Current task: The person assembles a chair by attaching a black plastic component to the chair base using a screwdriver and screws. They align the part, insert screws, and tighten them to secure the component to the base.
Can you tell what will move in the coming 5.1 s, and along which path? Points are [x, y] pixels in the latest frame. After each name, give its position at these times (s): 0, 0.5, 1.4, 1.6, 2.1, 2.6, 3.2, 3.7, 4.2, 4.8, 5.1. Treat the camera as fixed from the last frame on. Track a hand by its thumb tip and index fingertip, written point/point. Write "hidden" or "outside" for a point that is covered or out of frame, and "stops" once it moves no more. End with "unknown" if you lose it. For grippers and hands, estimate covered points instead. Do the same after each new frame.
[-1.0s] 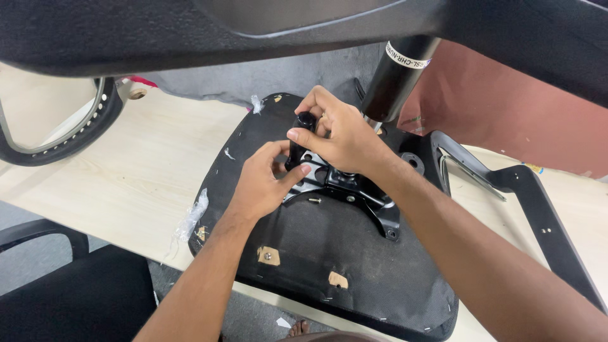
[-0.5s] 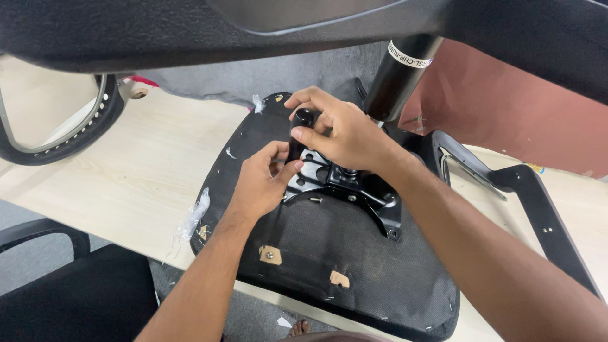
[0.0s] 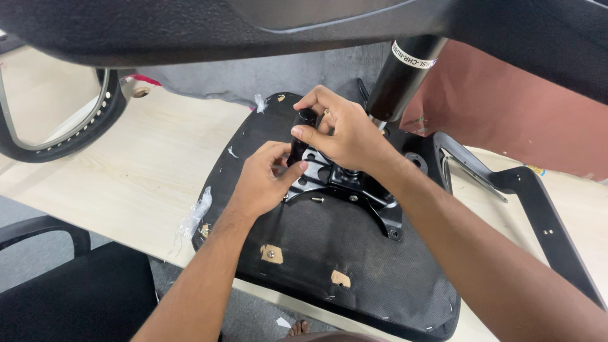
left hand: [307, 165]/[299, 152] [300, 164]/[296, 153] [304, 165]/[298, 155] [299, 162]/[301, 153] [306, 167]/[302, 154] [302, 164]/[300, 155] [307, 168]/[294, 158] [299, 164]/[296, 156] [296, 158]/[302, 148] [302, 166]/[304, 159] [296, 162]/[305, 154]

